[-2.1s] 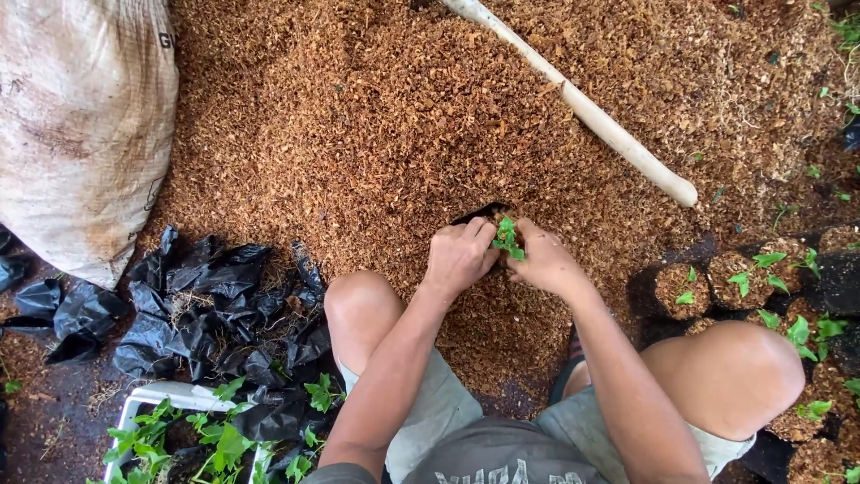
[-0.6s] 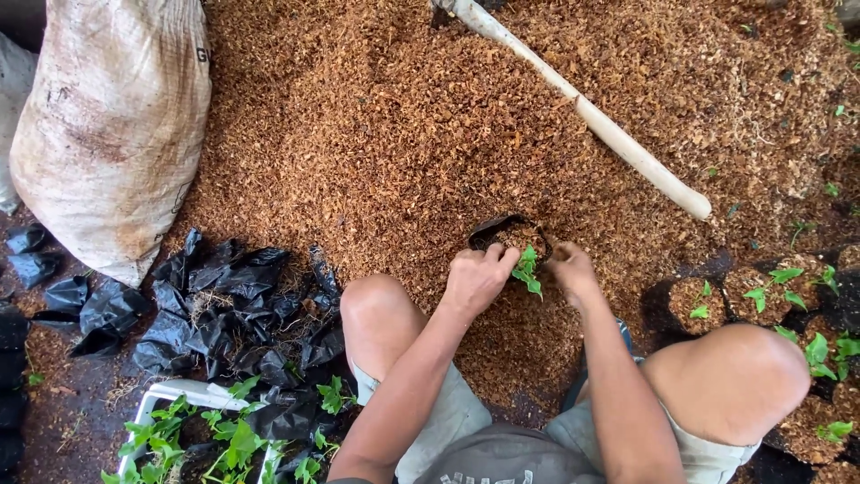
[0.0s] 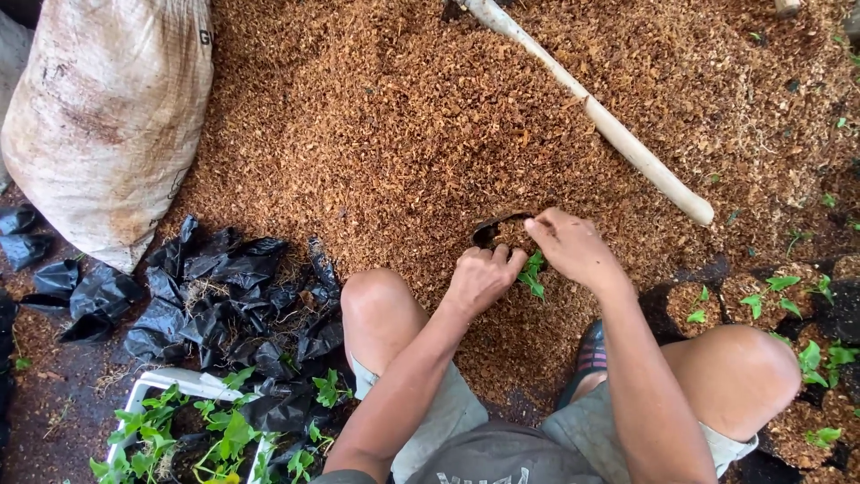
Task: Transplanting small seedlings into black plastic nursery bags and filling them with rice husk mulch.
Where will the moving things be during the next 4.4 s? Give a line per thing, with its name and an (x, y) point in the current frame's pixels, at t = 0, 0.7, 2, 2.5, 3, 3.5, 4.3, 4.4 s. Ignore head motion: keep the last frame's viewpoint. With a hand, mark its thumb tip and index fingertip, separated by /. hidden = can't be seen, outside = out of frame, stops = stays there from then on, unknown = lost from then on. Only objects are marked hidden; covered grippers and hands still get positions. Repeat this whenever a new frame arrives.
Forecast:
black plastic nursery bag with green seedling: (511, 238) (504, 236) (508, 236) (506, 239) (505, 239) (513, 247) (425, 210) (406, 207)
left hand: (507, 256)/(511, 255) (496, 252)/(503, 251) (513, 264)/(500, 253) (513, 265)/(502, 256) (509, 262)/(501, 253) (483, 239)/(470, 222) (383, 220)/(399, 210) (356, 217)/(375, 209)
right hand: (532, 225)/(534, 228) (522, 215)/(507, 225) (541, 237)/(535, 216) (516, 197)/(511, 208) (536, 210)/(516, 215) (571, 241)/(551, 252) (499, 161)/(504, 152) (473, 153)/(482, 135)

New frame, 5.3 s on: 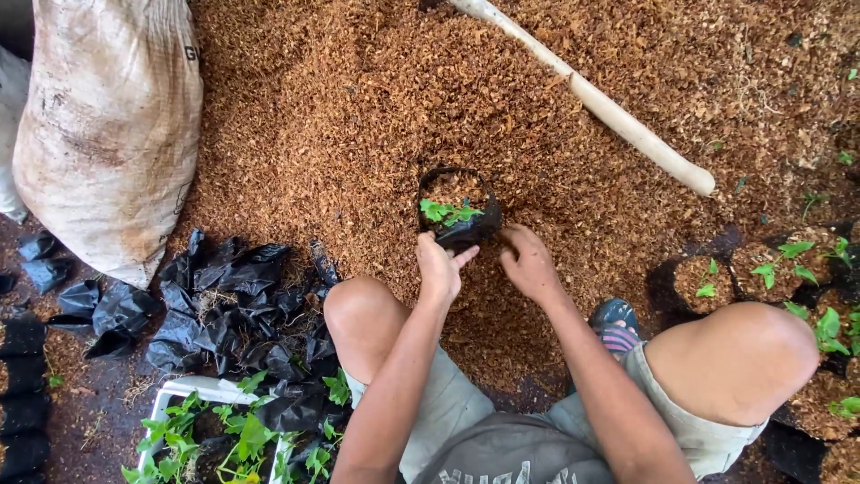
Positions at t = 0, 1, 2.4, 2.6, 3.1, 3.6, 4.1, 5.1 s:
black plastic nursery bag with green seedling: (458, 208) (491, 234) stops
left hand: (433, 225)/(434, 226) (478, 243)/(446, 207) (492, 233)/(471, 219) (493, 232)/(475, 219) (486, 233)/(478, 219) (490, 234)/(483, 216) (485, 230)/(474, 216) (473, 253)/(465, 228)
right hand: (504, 249)/(501, 232) (536, 207)/(516, 205) (537, 261)/(546, 240) (521, 234)/(532, 209) (512, 253)/(523, 248) (499, 227)/(498, 218) (519, 255)/(523, 239) (524, 250)/(523, 236)

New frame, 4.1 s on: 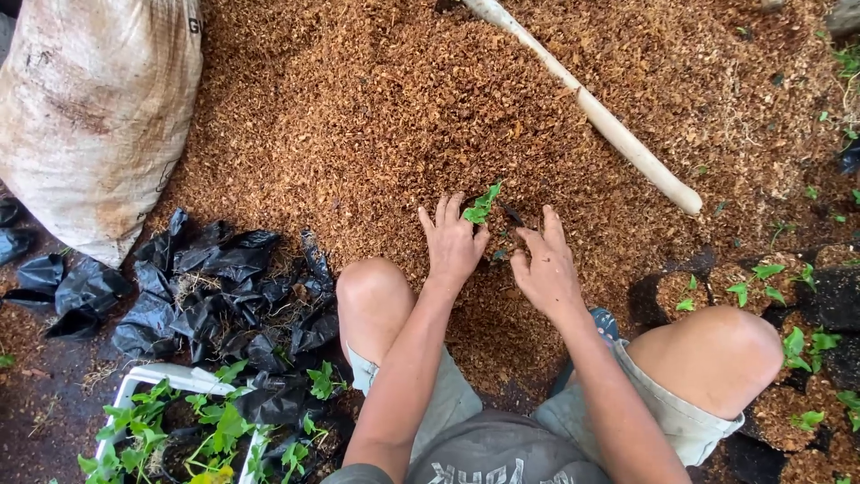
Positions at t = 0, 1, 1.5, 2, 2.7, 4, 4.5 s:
left hand: (481, 228)/(472, 213) (469, 249)/(462, 225) (461, 254)/(471, 218) (457, 250)/(460, 233) (483, 266)/(480, 253) (467, 228)/(479, 206) (465, 240)/(462, 233)
right hand: (517, 253)/(521, 238) (520, 250)/(519, 237) (511, 223)/(502, 221) (525, 246)/(523, 240) (515, 264)/(512, 258) (528, 226)/(519, 213) (520, 230)/(522, 230)

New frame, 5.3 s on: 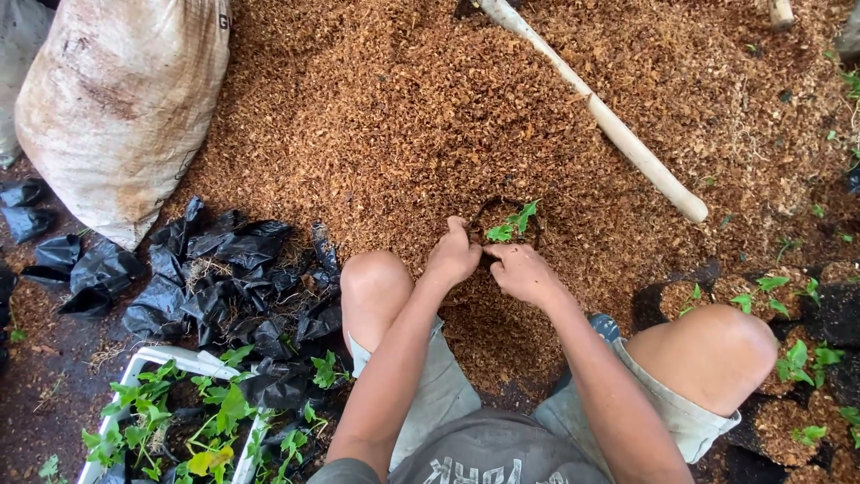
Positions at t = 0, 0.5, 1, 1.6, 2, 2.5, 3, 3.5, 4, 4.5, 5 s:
left hand: (479, 244)/(463, 227) (468, 239)/(463, 221) (510, 263)/(511, 254) (496, 252)/(503, 248) (498, 255)/(499, 249) (497, 255)/(496, 250) (508, 265)/(501, 256) (509, 263)/(503, 254) (503, 264)/(499, 245) (496, 261)/(503, 258) (494, 261)/(498, 257)
right hand: (500, 266)/(489, 253) (489, 270)/(483, 267) (547, 253)/(529, 245) (534, 261)/(527, 255) (530, 255)/(530, 262) (531, 262)/(531, 265) (522, 281)/(527, 275) (535, 275)/(538, 267) (536, 252)/(531, 235) (535, 268)/(525, 260) (532, 251)/(525, 247)

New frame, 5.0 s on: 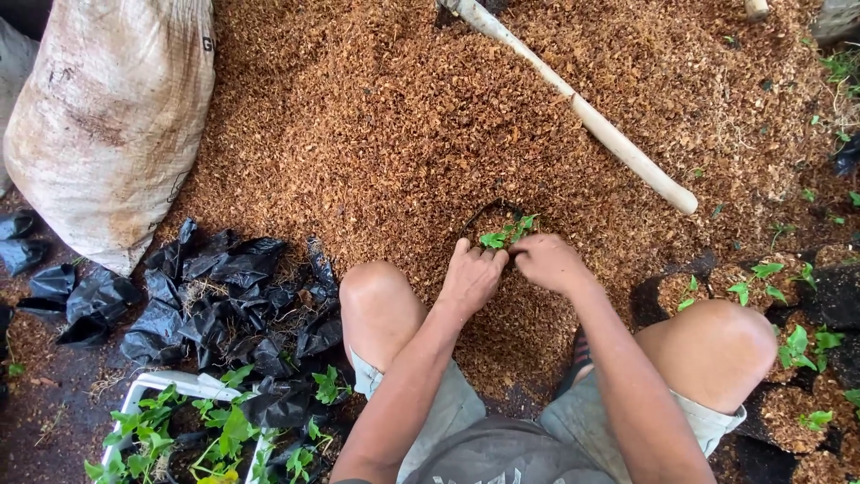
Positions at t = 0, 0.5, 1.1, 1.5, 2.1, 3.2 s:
right hand: (528, 257)/(521, 253) (514, 211)/(520, 226) (532, 243)/(526, 241) (525, 268)/(516, 260) (523, 240)/(511, 241) (529, 252)/(518, 242)

